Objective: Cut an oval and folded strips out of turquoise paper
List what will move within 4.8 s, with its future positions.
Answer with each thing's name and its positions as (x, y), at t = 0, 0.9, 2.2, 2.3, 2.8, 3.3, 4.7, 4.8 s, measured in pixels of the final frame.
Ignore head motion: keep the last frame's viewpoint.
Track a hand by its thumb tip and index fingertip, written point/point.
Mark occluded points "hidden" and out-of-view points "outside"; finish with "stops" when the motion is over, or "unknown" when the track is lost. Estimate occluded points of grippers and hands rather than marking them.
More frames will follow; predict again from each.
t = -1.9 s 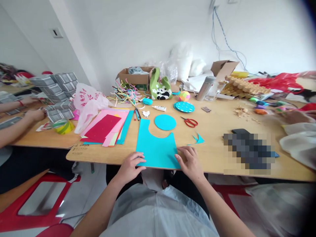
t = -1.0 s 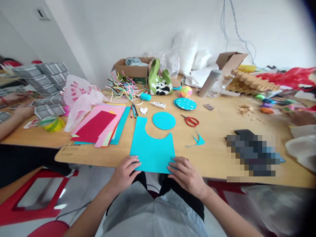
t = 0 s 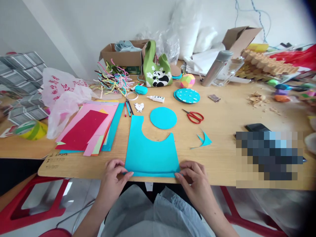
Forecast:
left hand: (132, 172)/(128, 175) (130, 169)/(123, 176) (127, 172)/(123, 177) (127, 172)/(123, 178) (126, 172)/(123, 171) (125, 173)/(128, 167) (137, 191)/(148, 176) (138, 191)/(153, 177)

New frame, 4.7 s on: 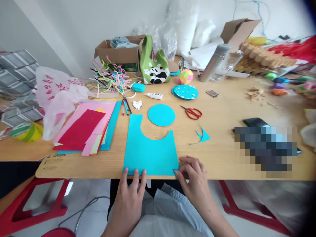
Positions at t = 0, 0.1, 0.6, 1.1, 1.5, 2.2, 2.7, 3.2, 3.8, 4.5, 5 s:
turquoise paper sheet with round cutout: (151, 152) (151, 152) (151, 152) (151, 153) (150, 153) (151, 153) (151, 153) (152, 152) (152, 159) (93, 121) (155, 152)
left hand: (137, 188)/(147, 173) (138, 187)/(152, 174) (138, 187)/(156, 174) (141, 188)/(157, 173) (141, 188)/(153, 173) (124, 186)/(129, 173) (146, 187)/(145, 172) (139, 187)/(146, 174) (142, 191)/(142, 185) (110, 139)/(109, 137) (147, 168)/(147, 165)
right hand: (177, 171)/(181, 176) (177, 171)/(181, 176) (180, 170)/(182, 169) (170, 184)/(167, 170) (165, 193)/(164, 175) (173, 188)/(169, 176) (153, 194)/(155, 172) (175, 189)/(175, 171) (180, 187)/(174, 187) (168, 175)/(164, 162) (183, 171)/(175, 163)

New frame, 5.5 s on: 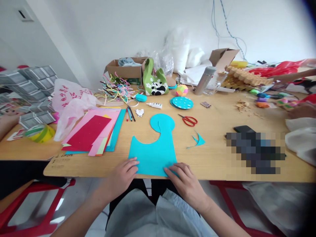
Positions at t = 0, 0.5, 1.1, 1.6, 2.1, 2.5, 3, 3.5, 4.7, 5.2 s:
left hand: (135, 172)/(139, 172) (127, 172)/(130, 173) (129, 163)/(126, 168) stops
right hand: (172, 178)/(165, 171) (176, 181)/(171, 177) (174, 170)/(175, 175) (173, 167)/(176, 174) (173, 167)/(177, 175) (175, 166)/(177, 175) (173, 170)/(177, 174) stops

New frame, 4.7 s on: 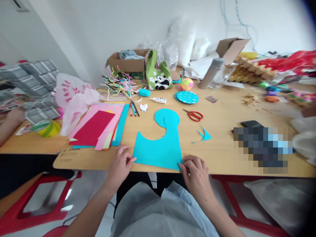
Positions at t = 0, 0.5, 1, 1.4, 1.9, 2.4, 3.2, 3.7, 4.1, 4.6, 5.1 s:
left hand: (133, 156)/(130, 162) (133, 157)/(130, 163) (132, 157)/(130, 163) (132, 157)/(131, 162) (132, 157)/(130, 162) (135, 165)/(142, 167) (153, 179)/(160, 162) (152, 179)/(164, 162) (151, 180)/(164, 163) (151, 179)/(159, 161) (136, 172)/(137, 160)
right hand: (180, 164)/(183, 168) (179, 165)/(183, 168) (179, 165)/(182, 167) (179, 165)/(182, 166) (179, 165)/(182, 167) (180, 164)/(181, 167) (181, 164)/(183, 168) (165, 179)/(168, 162) (170, 186)/(174, 167) (162, 187)/(166, 165) (165, 184)/(166, 165)

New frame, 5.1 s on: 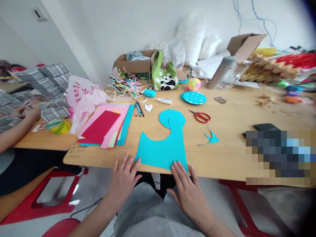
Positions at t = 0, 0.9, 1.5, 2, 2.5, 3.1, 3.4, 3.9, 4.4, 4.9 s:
turquoise paper sheet with round cutout: (161, 150) (155, 124) (166, 154) (167, 155) (169, 153) stops
left hand: (139, 172)/(141, 159) (150, 137)/(146, 137) (152, 175)/(154, 168) (148, 168)/(151, 168) (145, 163)/(144, 167) (146, 166)/(147, 166) (144, 159)/(144, 164) (145, 156)/(143, 160) stops
right hand: (168, 185)/(170, 167) (167, 172)/(175, 160) (188, 175)/(179, 172) (188, 173)/(185, 172) (189, 165)/(193, 169) (190, 165)/(194, 170) (193, 164)/(198, 172) (189, 160)/(198, 170) stops

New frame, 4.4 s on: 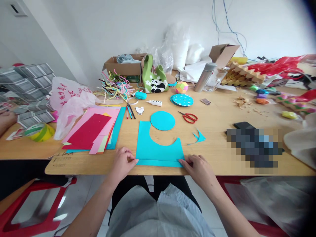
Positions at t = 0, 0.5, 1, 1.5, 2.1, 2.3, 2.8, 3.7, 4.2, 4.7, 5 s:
left hand: (137, 159)/(135, 162) (136, 160)/(134, 164) (136, 160)/(134, 163) (136, 160)/(134, 164) (135, 161)/(134, 164) (135, 161)/(134, 164) (139, 165)/(145, 162) (158, 182)/(163, 163) stops

